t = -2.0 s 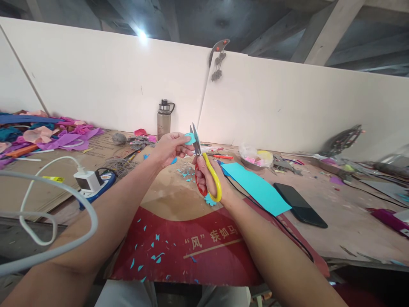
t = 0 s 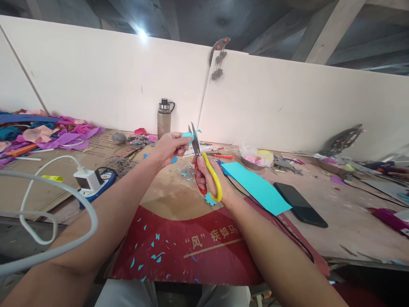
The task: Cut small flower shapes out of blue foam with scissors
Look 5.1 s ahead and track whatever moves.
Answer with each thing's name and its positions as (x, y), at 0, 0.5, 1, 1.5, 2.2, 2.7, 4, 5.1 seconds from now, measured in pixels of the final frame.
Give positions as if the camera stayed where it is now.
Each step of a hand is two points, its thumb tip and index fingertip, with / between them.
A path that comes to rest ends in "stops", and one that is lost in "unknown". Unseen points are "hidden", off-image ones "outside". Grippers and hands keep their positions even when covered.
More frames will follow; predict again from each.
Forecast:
small round blue foam piece: (188, 136) (187, 136) (189, 137) (187, 136) (190, 137) (193, 138) (191, 138) (175, 139)
left hand: (197, 140)/(186, 145) (195, 137)/(183, 143) (197, 139)/(183, 146) (195, 138)/(180, 144) (196, 136)/(182, 144) (199, 139)/(185, 146) (198, 136)/(185, 144) (179, 135)/(172, 140)

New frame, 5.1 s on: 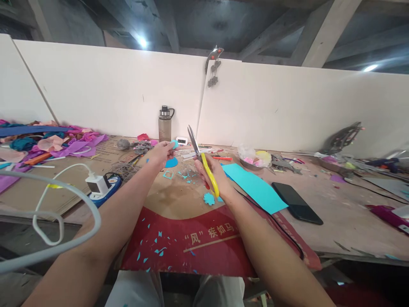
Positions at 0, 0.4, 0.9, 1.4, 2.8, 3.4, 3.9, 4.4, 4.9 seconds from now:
scissors with yellow and red handles: (203, 164) (213, 173) (227, 179) (232, 183) stops
small round blue foam piece: (175, 144) (166, 146) (172, 148) (173, 147) (155, 144) (161, 146) (162, 146) stops
stack of blue foam flowers: (209, 199) (209, 199) (209, 199) (209, 199) (209, 199) (209, 199) (209, 199) (195, 241) (199, 223)
left hand: (179, 141)/(172, 145) (170, 145)/(165, 148) (175, 146)/(170, 150) (177, 146)/(171, 149) (156, 141)/(152, 146) (164, 144)/(159, 149) (165, 144)/(160, 148) stops
right hand: (189, 161)/(193, 163) (205, 173)/(210, 170) (233, 183)/(234, 177) (186, 179)/(191, 172) (155, 200)/(152, 189) (180, 186)/(184, 173) (171, 191)/(168, 181) (192, 252)/(179, 229) (204, 218)/(193, 201)

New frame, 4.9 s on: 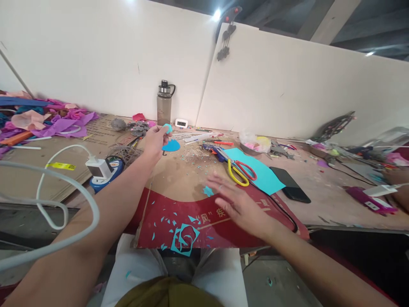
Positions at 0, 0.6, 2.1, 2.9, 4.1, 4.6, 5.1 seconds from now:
small round blue foam piece: (167, 129) (170, 130) (179, 133) (193, 151) (195, 152) (194, 150) (194, 147)
stack of blue foam flowers: (212, 204) (217, 183) stops
square blue foam offcut with hole: (185, 240) (171, 253) hidden hidden hidden hidden hidden
left hand: (171, 127)/(166, 131) (173, 127)/(167, 132) (182, 133)/(178, 137) (197, 152)/(185, 157) (202, 152)/(192, 154) (196, 137)/(191, 149) (199, 148)/(192, 150)
right hand: (213, 200)/(201, 184) (174, 252)/(163, 200) outside (197, 148)/(197, 148) (194, 150)/(197, 156) (197, 149)/(200, 157) (202, 146)/(200, 153)

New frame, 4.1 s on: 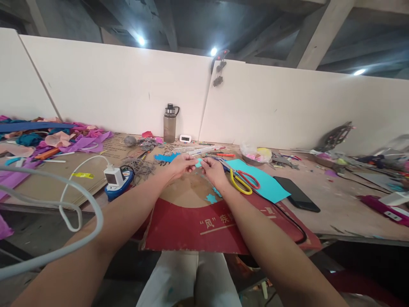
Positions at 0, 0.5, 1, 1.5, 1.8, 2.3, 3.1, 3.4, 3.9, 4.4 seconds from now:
scissors with yellow and red handles: (237, 177) (237, 177) (237, 177) (237, 177) (234, 174) (243, 172) (228, 155) (223, 156) (225, 157) (217, 164)
small round blue foam piece: (199, 162) (198, 160) (198, 157) (195, 156) (195, 157) (194, 153) (202, 154) (205, 158) (207, 158) (197, 151)
left hand: (205, 161)/(196, 163) (199, 148)/(194, 159) (202, 158)/(195, 160) (198, 158)/(193, 157) (199, 158)/(194, 158) (199, 153)/(192, 154) (206, 157)/(199, 157) (209, 161)/(201, 162) (211, 160)/(202, 162) (199, 152)/(193, 153)
right hand: (198, 160)/(201, 166) (200, 159)/(203, 166) (205, 156)/(203, 163) (227, 158)/(226, 160) (239, 181)/(242, 174) (241, 176)/(240, 163) (214, 152)/(217, 150) (209, 156)/(212, 151) (211, 154)/(214, 151) (204, 164)/(209, 167)

